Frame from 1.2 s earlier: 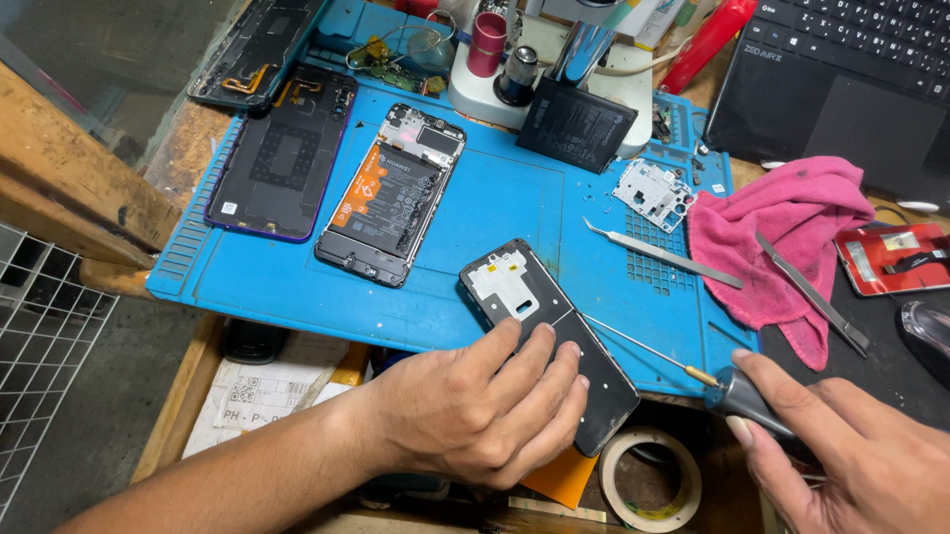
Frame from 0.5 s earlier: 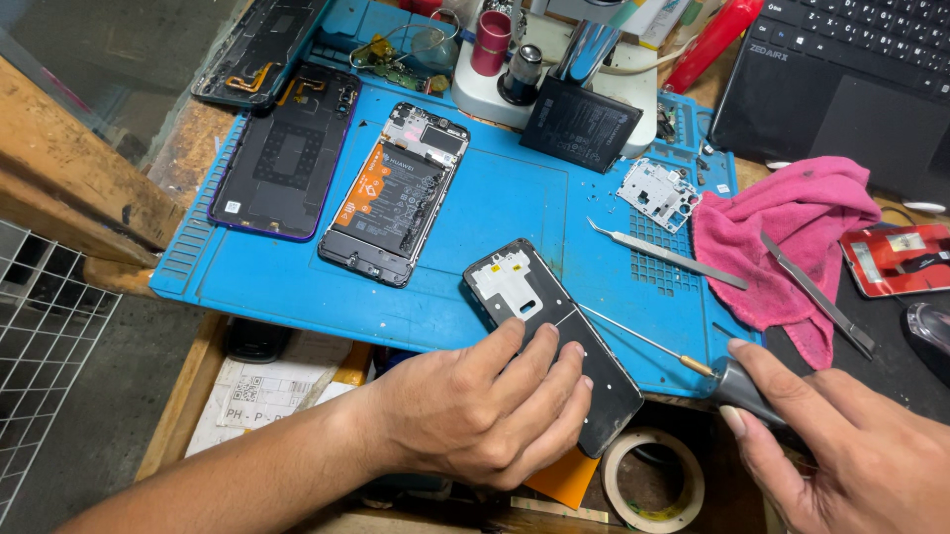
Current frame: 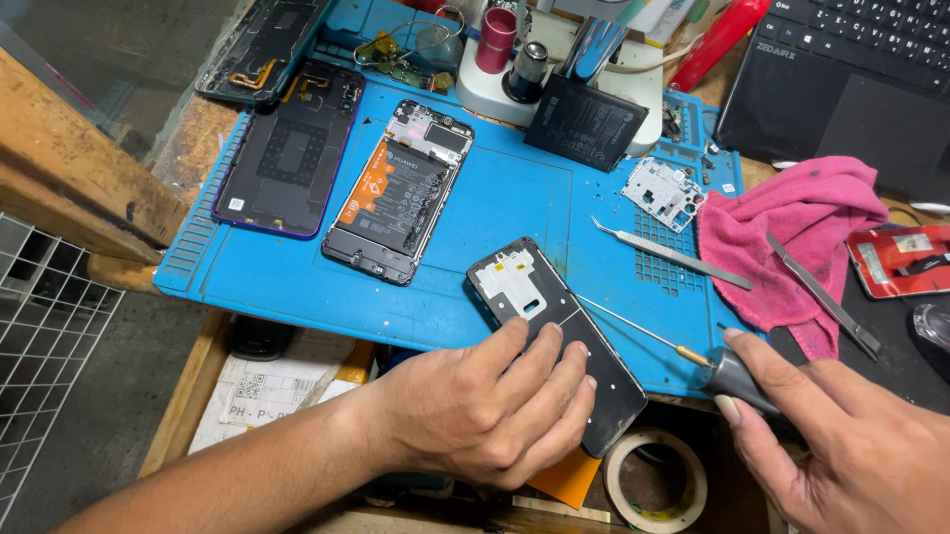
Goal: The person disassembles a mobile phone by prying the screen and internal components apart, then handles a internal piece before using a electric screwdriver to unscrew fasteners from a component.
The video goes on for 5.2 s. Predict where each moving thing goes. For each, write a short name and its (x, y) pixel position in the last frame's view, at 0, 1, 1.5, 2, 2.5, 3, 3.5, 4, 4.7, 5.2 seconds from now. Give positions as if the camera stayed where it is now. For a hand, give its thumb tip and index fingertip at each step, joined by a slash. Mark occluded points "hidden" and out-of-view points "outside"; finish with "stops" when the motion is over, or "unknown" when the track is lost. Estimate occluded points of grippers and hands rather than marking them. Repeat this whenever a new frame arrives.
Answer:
electric screwdriver with long thin shaft: (732, 375) (719, 357) (710, 344) (700, 334) (696, 328) (690, 321) (687, 308) (685, 246) (698, 215) (656, 312)
black phone screen frame with white plate: (557, 344) (556, 344) (555, 344) (555, 343) (555, 343) (555, 342) (553, 341) (545, 340) (530, 336) (533, 335)
right hand: (728, 397)/(738, 334) (708, 380)/(723, 315) (699, 369)/(713, 305) (695, 362)/(706, 294) (690, 359)/(701, 284) (682, 349)/(698, 283) (680, 333)/(691, 269) (686, 272)/(672, 210) (687, 240)/(694, 160) (648, 318)/(658, 245)

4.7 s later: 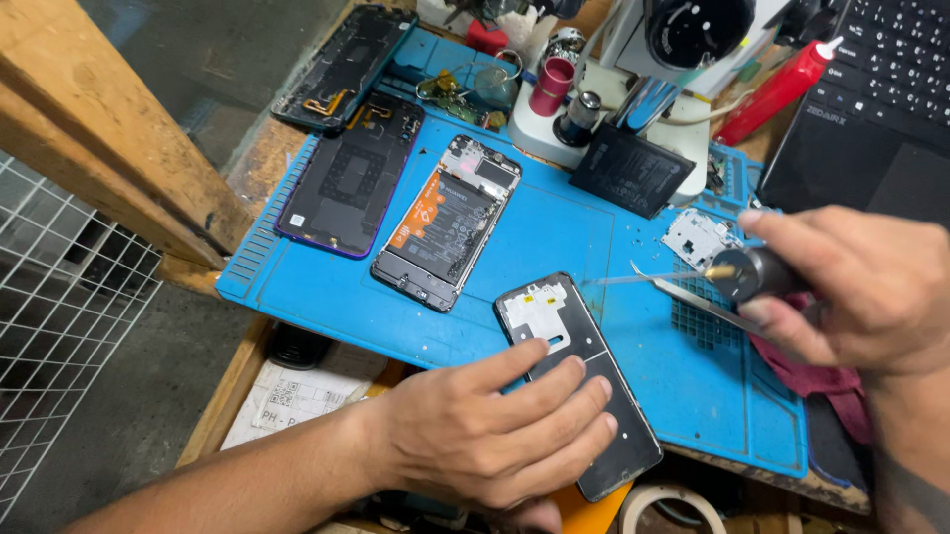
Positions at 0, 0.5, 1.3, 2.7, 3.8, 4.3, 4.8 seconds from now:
electric screwdriver with long thin shaft: (754, 274) (711, 367) (790, 275) (750, 294) outside outside outside
black phone screen frame with white plate: (579, 383) (584, 384) (587, 393) (560, 403) (570, 383) (573, 391) (594, 374)
flat metal blade tool: (877, 363) (877, 363) (877, 363) (877, 363) (877, 363) (877, 363) outside
left hand: (576, 477)/(595, 418) (584, 442)/(546, 419) (590, 444)/(629, 398) (564, 426)/(603, 408) (650, 370)/(580, 285) (589, 339)/(689, 320) (582, 337)/(626, 304)
right hand: (740, 298)/(754, 220) (697, 375)/(713, 302) (790, 302)/(791, 235) (762, 315)/(752, 249) outside outside (915, 375)/(923, 358)

